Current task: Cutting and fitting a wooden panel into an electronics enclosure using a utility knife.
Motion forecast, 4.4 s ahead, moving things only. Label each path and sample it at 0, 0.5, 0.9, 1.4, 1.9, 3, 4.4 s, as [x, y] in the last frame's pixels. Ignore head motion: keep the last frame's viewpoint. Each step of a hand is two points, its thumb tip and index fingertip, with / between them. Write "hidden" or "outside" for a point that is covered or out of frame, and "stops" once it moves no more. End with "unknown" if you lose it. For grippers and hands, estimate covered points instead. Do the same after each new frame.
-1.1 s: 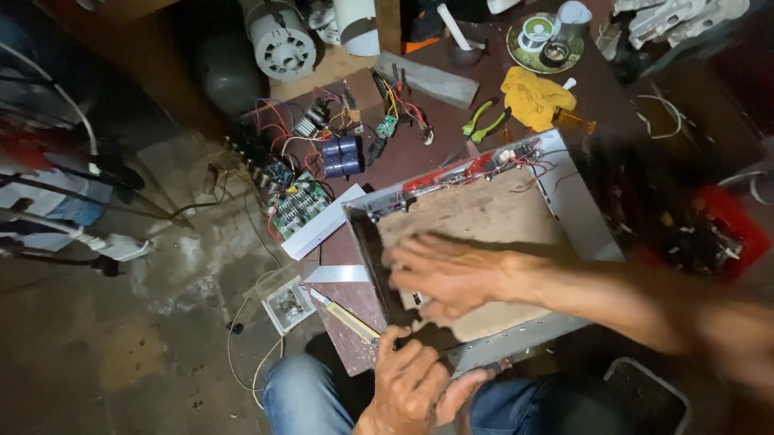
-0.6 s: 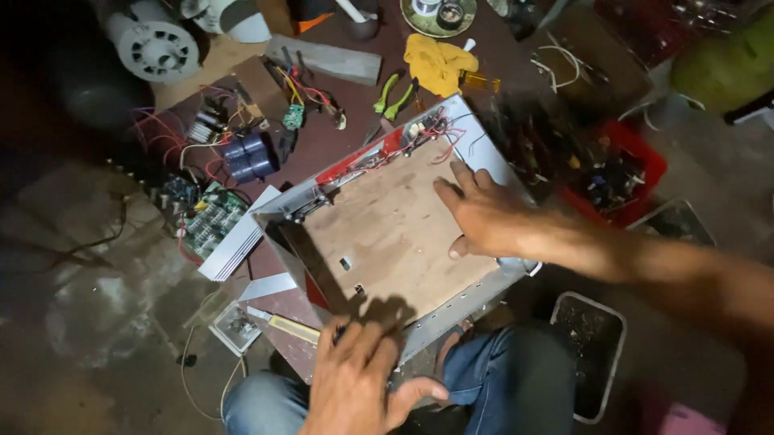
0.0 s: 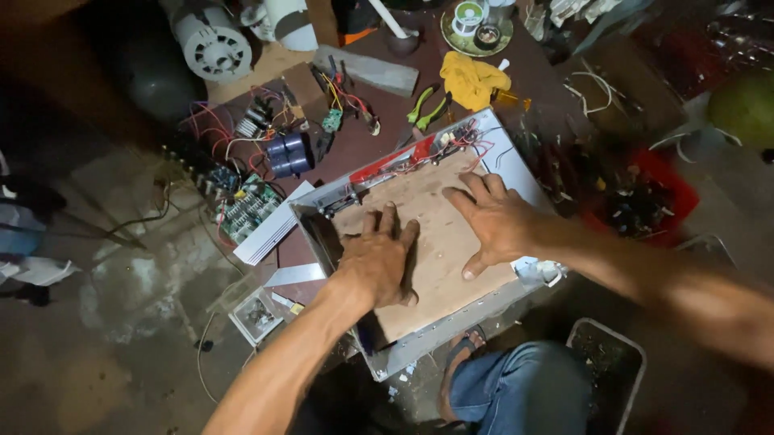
left hand: [412, 306]/[412, 227] [400, 276]/[401, 211] [403, 284]/[401, 206] [425, 310]/[403, 227] [417, 319]/[401, 224] [421, 320]/[403, 229] [499, 263]/[489, 174]
right hand: [466, 274]/[448, 192] [467, 277]/[434, 189] [476, 284]/[434, 188] [476, 285]/[436, 194] [474, 299]/[439, 203] [478, 295]/[441, 203] [527, 199]/[542, 218]

